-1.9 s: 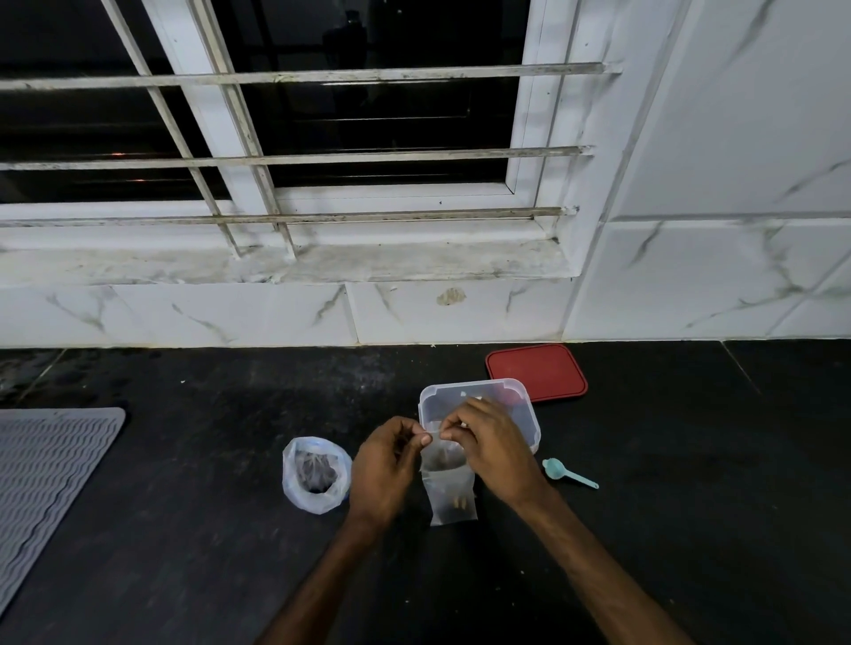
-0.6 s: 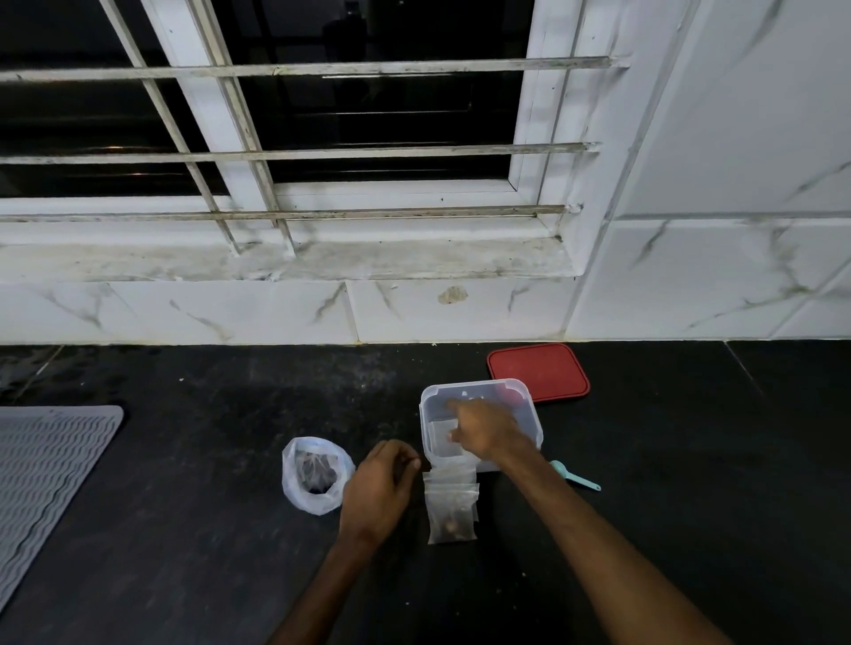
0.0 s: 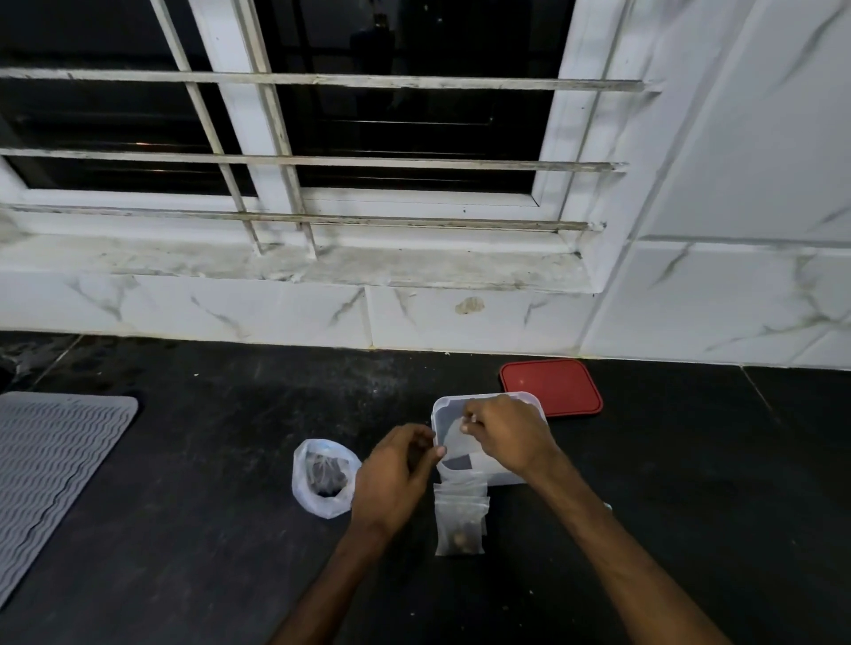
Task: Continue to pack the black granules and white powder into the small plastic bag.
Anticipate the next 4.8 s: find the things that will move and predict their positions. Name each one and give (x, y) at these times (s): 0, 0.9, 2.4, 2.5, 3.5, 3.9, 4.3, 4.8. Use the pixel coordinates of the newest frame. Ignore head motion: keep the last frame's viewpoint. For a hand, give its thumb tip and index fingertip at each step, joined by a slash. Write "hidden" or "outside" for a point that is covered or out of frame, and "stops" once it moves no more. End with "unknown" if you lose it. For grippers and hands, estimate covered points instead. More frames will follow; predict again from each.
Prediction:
small clear zip bag: (460, 439) (432, 416) (441, 432) (447, 435) (454, 439) (454, 442) (452, 451) (440, 447)
left hand: (442, 446)/(436, 439) (439, 438)/(444, 444) (444, 437)/(442, 456) (436, 436)/(432, 455) (458, 447)/(452, 461) (489, 478)/(453, 413) (486, 465)/(458, 420) (461, 453)/(440, 422)
right hand: (463, 421)/(462, 417) (445, 434)/(447, 435) (448, 442)/(451, 442) (459, 432)/(462, 435) (463, 441)/(467, 420) (470, 429)/(467, 424) (453, 455)/(458, 429) (442, 463)/(441, 424)

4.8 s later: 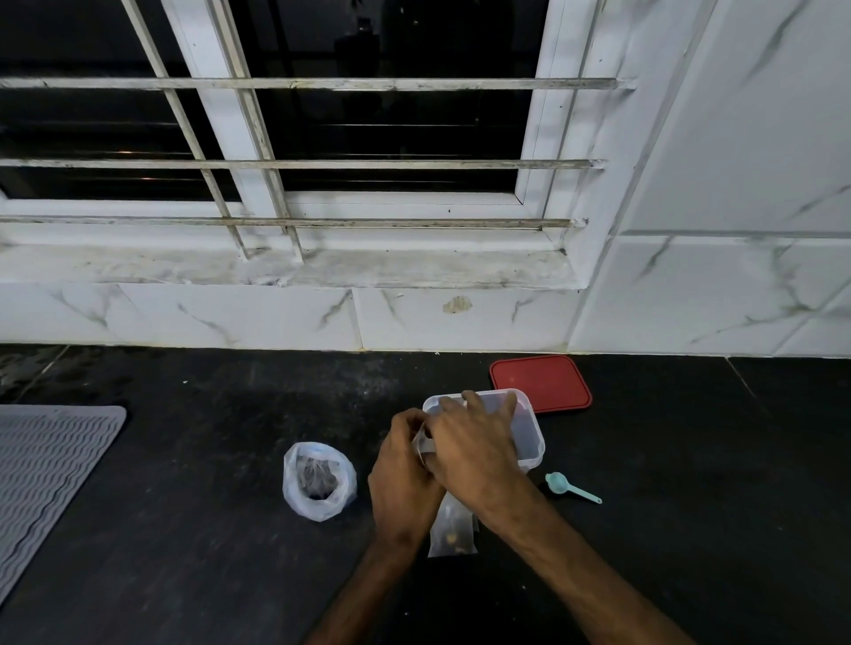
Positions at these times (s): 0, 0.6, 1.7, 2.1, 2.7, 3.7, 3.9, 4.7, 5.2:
small clear zip bag: (425, 446) (416, 439) (418, 444) (414, 455) (410, 459) (440, 540) (449, 548) stops
small turquoise scoop: (569, 488) (569, 488) (569, 488) (569, 488) (569, 488) (569, 488) (569, 488) (573, 489) (599, 433)
left hand: (447, 450)/(425, 420) (439, 447)/(424, 412) (433, 455)/(421, 422) (438, 464)/(421, 422) (433, 463)/(412, 433) (476, 539)/(429, 510) (489, 549)/(436, 515) (470, 547)/(408, 506) (367, 523)/(333, 505)
right hand: (428, 461)/(427, 422) (413, 450)/(425, 432) (415, 442)/(428, 424) (417, 474)/(417, 427) (409, 466)/(414, 430) (474, 518)/(450, 499) (505, 502)/(490, 487) (566, 496)/(571, 476) (588, 438)/(597, 445)

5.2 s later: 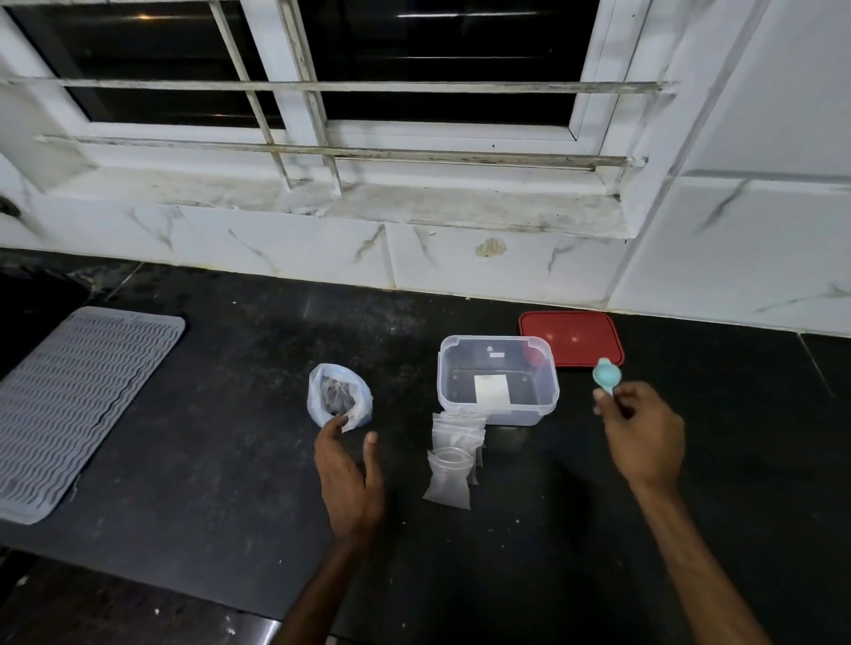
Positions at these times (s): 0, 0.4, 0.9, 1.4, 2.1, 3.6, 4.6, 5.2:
small turquoise scoop: (608, 382) (364, 380) (322, 391) (314, 394) (314, 391) (461, 464) (497, 467) (464, 439)
bluish-white plastic bag of black granules: (340, 396) (340, 396) (327, 402) (332, 410) stops
left hand: (369, 437)/(341, 417) (312, 405)/(271, 406) (303, 407)/(301, 392) (314, 409)/(321, 404) (315, 401)/(306, 394) (472, 473)/(452, 452) (484, 487)/(456, 455) (423, 458)/(396, 433)
right hand: (600, 390)/(609, 398) (399, 396)/(387, 379) (350, 414)/(359, 400) (346, 412)/(345, 416) (358, 414)/(344, 420) (462, 460)/(456, 452) (498, 453)/(492, 445) (479, 439)/(472, 432)

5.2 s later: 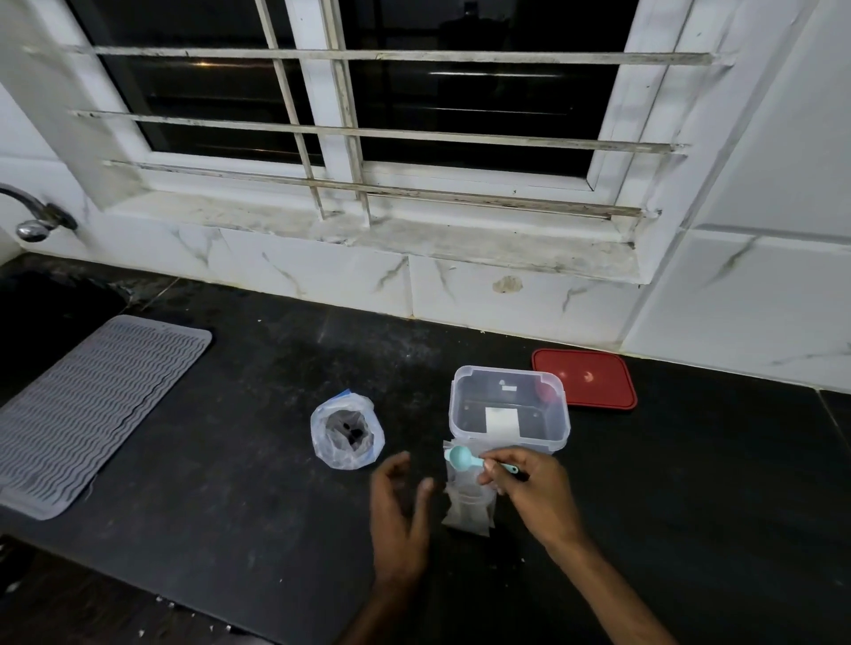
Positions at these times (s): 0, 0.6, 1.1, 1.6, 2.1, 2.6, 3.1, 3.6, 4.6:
small turquoise scoop: (473, 461) (350, 415) (359, 424) (358, 428) (362, 425) (370, 426) (376, 416) (378, 423) (369, 434)
bluish-white plastic bag of black granules: (347, 431) (346, 426) (345, 429) (355, 434) (352, 422) (359, 423) (357, 417) (360, 423) (350, 431)
left hand: (430, 483)/(405, 456) (335, 430)/(328, 442) (339, 425)/(320, 425) (336, 449)/(338, 449) (340, 414)/(337, 422) (344, 435)/(353, 429) (352, 408)/(340, 417) (346, 432)/(344, 419) (337, 436)/(328, 420)
right hand: (487, 467)/(480, 460) (357, 424)/(358, 416) (359, 428)/(365, 419) (365, 428)/(369, 424) (370, 433)/(364, 443) (384, 431)/(374, 424) (387, 418)/(377, 415) (383, 418)/(388, 415) (386, 432)/(375, 445)

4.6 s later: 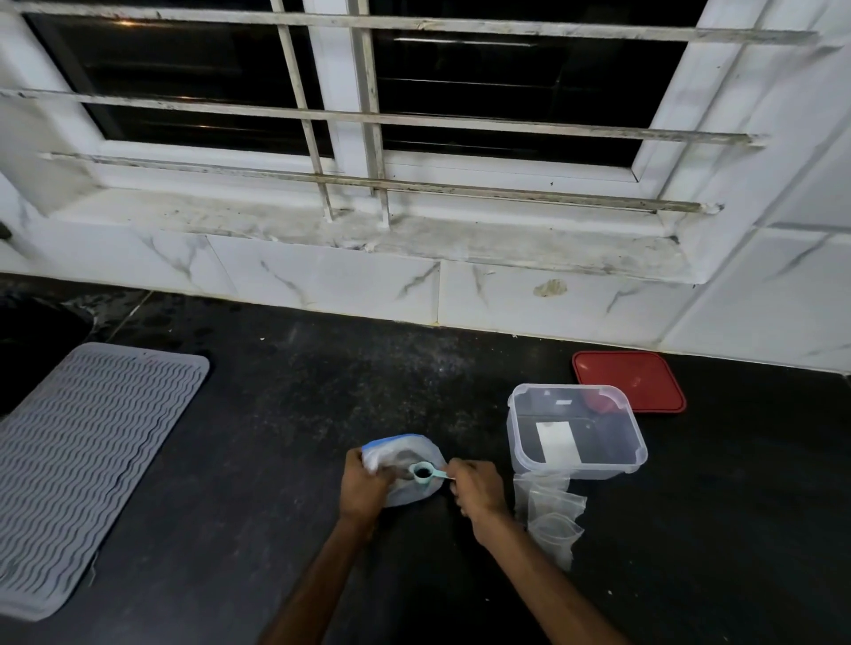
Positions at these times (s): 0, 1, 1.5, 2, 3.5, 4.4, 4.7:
small clear zip bag: (555, 539) (555, 539) (557, 547) (565, 544) (623, 508) (599, 507) (564, 497)
small turquoise scoop: (431, 472) (489, 449) (586, 508) (583, 527) (682, 462) (685, 471) (685, 471)
bluish-white plastic bag of black granules: (404, 468) (395, 438) stops
left hand: (393, 476)/(378, 459) (383, 443)/(351, 416) (555, 545)/(558, 519) (564, 547)/(575, 544) (620, 504)/(636, 493) (593, 501)/(592, 482) (561, 513)/(553, 489)
right hand: (449, 468)/(440, 485) (512, 450)/(497, 456) (616, 507)/(598, 511) (614, 525)/(597, 531) (701, 493)/(702, 485) (623, 501)/(625, 498) (584, 483)/(592, 485)

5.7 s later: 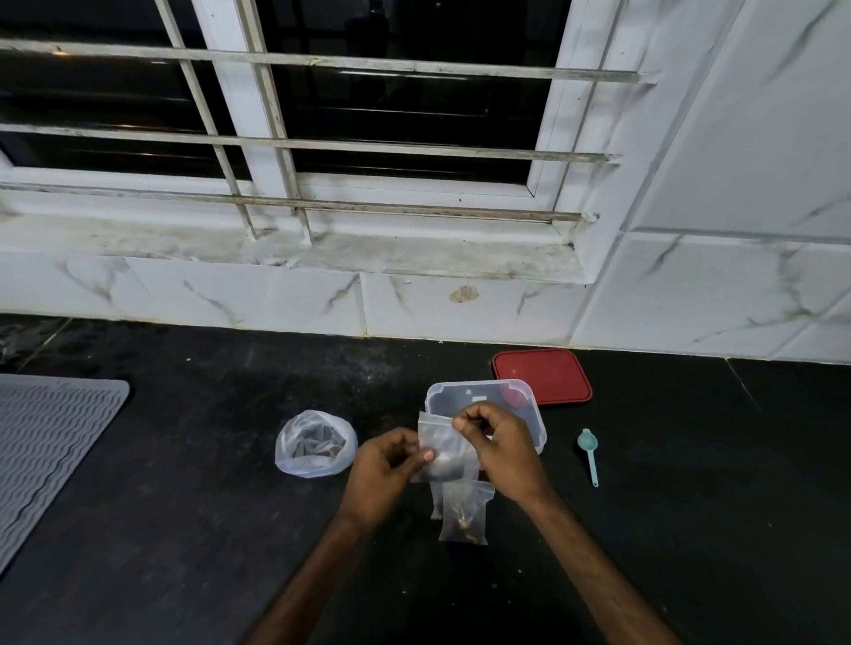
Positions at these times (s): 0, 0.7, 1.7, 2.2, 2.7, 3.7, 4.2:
small clear zip bag: (447, 448) (437, 444) (427, 449) (427, 444) (425, 445) (467, 434) (477, 413)
left hand: (431, 454)/(432, 447) (417, 436)/(418, 433) (417, 433)/(415, 430) (426, 436)/(421, 433) (422, 435)/(419, 434) (446, 427)/(447, 423) (457, 400)/(454, 405)
right hand: (457, 423)/(456, 426) (438, 432)/(438, 431) (424, 431)/(422, 430) (426, 427)/(426, 428) (439, 434)/(439, 434) (489, 416)/(486, 411) (498, 401)/(499, 403)

